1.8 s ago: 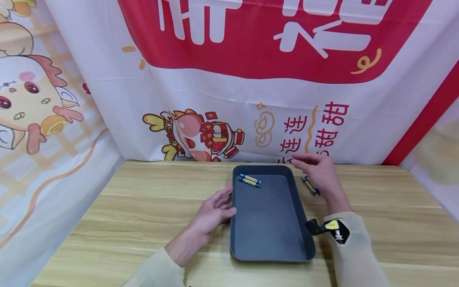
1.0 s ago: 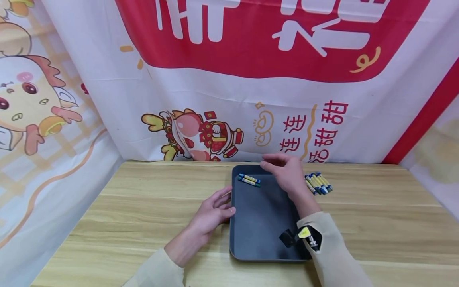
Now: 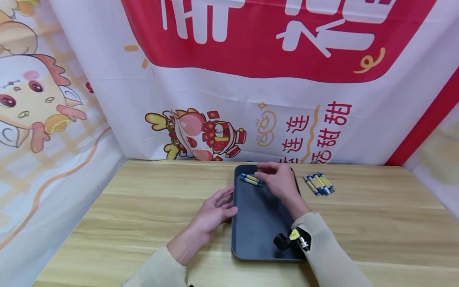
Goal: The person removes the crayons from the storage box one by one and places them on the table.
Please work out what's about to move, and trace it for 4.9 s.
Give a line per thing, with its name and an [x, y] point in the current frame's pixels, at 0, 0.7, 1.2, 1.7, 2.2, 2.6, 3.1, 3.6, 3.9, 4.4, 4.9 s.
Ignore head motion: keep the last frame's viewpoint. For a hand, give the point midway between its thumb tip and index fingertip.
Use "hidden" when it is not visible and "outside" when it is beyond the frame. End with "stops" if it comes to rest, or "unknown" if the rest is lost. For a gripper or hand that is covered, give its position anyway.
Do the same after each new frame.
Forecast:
blue crayon with yellow wrapper: [252, 178] [252, 178] [252, 178] [252, 180] [253, 179] [254, 174] [254, 170] [257, 168] [259, 166] [265, 162] [277, 160]
right hand: [253, 168] [252, 174] [251, 176] [250, 180] [250, 179] [251, 173] [251, 169] [254, 167] [257, 165] [263, 162] [274, 159]

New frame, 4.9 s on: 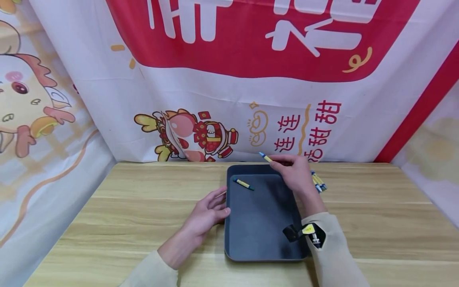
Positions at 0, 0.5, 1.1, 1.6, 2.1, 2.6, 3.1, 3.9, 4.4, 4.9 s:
blue crayon with yellow wrapper: [268, 159] [282, 158] [297, 158] [311, 163] [317, 170] [321, 174] [319, 178] stops
right hand: [266, 159] [280, 157] [295, 156] [308, 161] [314, 169] [320, 172] [318, 175] [316, 174] [308, 163] [294, 156]

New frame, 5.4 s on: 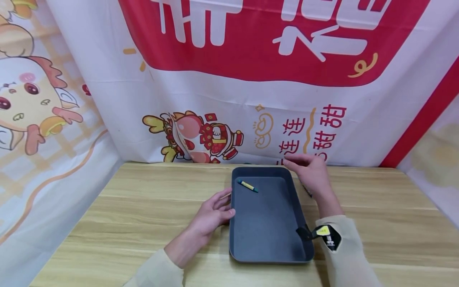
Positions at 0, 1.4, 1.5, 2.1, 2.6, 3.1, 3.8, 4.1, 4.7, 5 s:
green crayon with yellow wrapper: [247, 186] [247, 186] [247, 186] [247, 185] [248, 185] [249, 179] [259, 172] [268, 169] [286, 165] [299, 166]
right hand: [281, 158] [246, 175] [246, 176] [244, 181] [243, 183] [245, 177] [255, 169] [264, 168] [283, 164] [295, 165]

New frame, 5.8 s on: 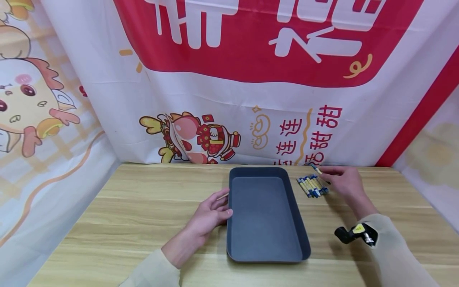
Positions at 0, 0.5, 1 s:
green crayon with yellow wrapper: [320, 172] [323, 178] [324, 182]

